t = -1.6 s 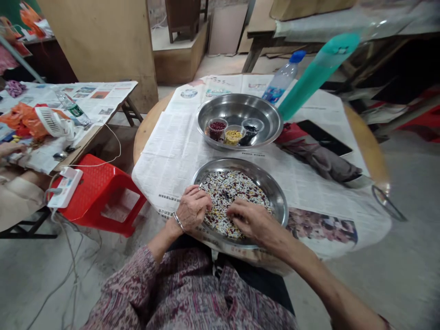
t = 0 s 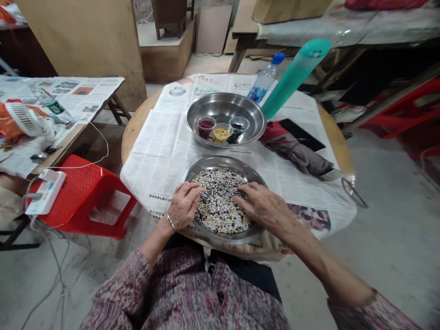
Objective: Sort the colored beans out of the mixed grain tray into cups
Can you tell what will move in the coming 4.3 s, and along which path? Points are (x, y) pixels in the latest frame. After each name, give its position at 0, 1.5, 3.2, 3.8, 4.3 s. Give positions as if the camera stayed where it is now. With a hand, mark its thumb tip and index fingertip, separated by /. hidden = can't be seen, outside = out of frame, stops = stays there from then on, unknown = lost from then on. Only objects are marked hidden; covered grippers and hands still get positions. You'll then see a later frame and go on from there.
right hand: (236, 198)/(234, 193) (220, 224)/(210, 223) (234, 225)/(231, 233) (209, 192)/(203, 190) (204, 220)/(199, 219)

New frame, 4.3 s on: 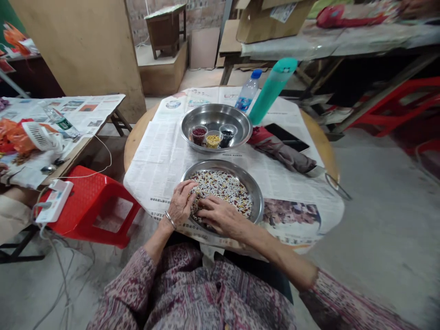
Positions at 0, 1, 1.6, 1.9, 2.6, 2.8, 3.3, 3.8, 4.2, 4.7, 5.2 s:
left hand: (194, 195)/(199, 185) (195, 196)/(199, 186) (205, 217)/(207, 194) (209, 209)/(214, 205) (210, 197)/(214, 193) (209, 196)/(215, 194) (209, 214)/(211, 209) (195, 198)/(201, 201) (197, 201)/(203, 205) (197, 198)/(207, 198) (190, 178)/(194, 168)
right hand: (202, 219)/(197, 219) (195, 202)/(190, 190) (225, 213)/(221, 202) (223, 213)/(215, 206) (222, 195)/(215, 189) (226, 191)/(217, 188) (222, 206)/(214, 205) (199, 196)/(195, 190) (225, 203)/(219, 207) (226, 198)/(218, 198) (206, 206)/(203, 208)

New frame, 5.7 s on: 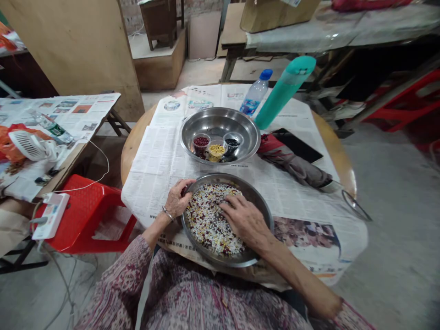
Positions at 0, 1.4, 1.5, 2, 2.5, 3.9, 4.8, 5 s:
right hand: (225, 212)/(221, 209) (224, 203)/(219, 198) (231, 207)/(227, 202) (210, 202)/(202, 201) (226, 236)/(221, 238) (223, 216)/(217, 216) (235, 140)/(231, 139) (230, 143)/(229, 141)

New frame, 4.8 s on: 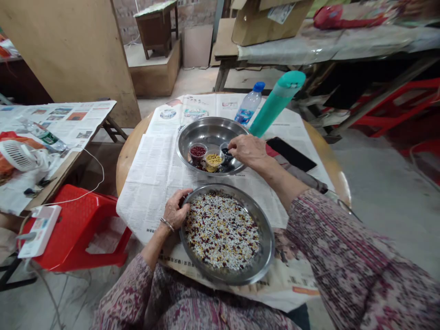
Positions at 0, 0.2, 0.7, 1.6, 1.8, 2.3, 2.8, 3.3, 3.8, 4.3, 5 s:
left hand: (187, 205)/(193, 193) (188, 205)/(193, 193) (187, 205)/(193, 193) (187, 204)/(192, 191) (188, 203)/(192, 191) (187, 204)/(192, 191) (188, 205)/(192, 191) (189, 205)/(192, 192) (203, 241)/(209, 221) (217, 237)/(222, 233) (213, 232)/(220, 233)
right hand: (232, 151)/(227, 149) (227, 153)/(225, 151) (231, 157)/(229, 159) (199, 230)/(196, 227) (232, 221)/(223, 213) (206, 218)/(198, 218) (221, 231)/(215, 235) (220, 233)/(218, 235) (234, 241)/(230, 229) (232, 240)/(223, 232) (248, 242)/(238, 237)

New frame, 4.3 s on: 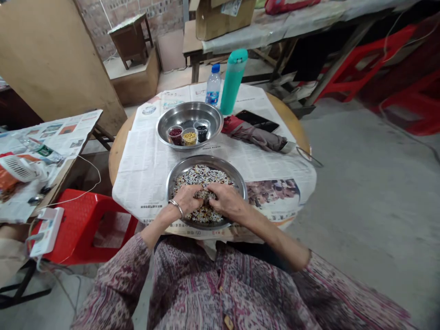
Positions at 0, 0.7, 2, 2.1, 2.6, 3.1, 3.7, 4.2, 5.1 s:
left hand: (201, 200)/(205, 197) (197, 197)/(204, 198) (212, 197)/(219, 191) (205, 191)/(211, 190) (179, 193)/(183, 194) (205, 188)/(209, 186) (218, 197)/(227, 193) (201, 194)/(198, 194) (204, 191)/(201, 169)
right hand: (213, 199)/(205, 195) (225, 196)/(216, 195) (233, 194)/(224, 193) stops

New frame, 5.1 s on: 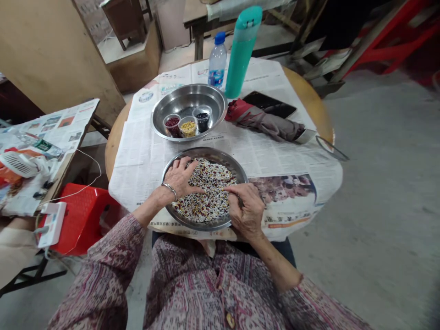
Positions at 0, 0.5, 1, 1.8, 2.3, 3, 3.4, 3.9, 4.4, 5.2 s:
left hand: (201, 188)/(199, 164) (210, 203)/(215, 200) (194, 172)/(202, 170) (207, 183)/(208, 164) (198, 212)/(202, 211) (200, 193)/(205, 186) (219, 189)/(225, 188) (207, 200)/(219, 188) (191, 211)/(194, 214) (206, 199)/(213, 198)

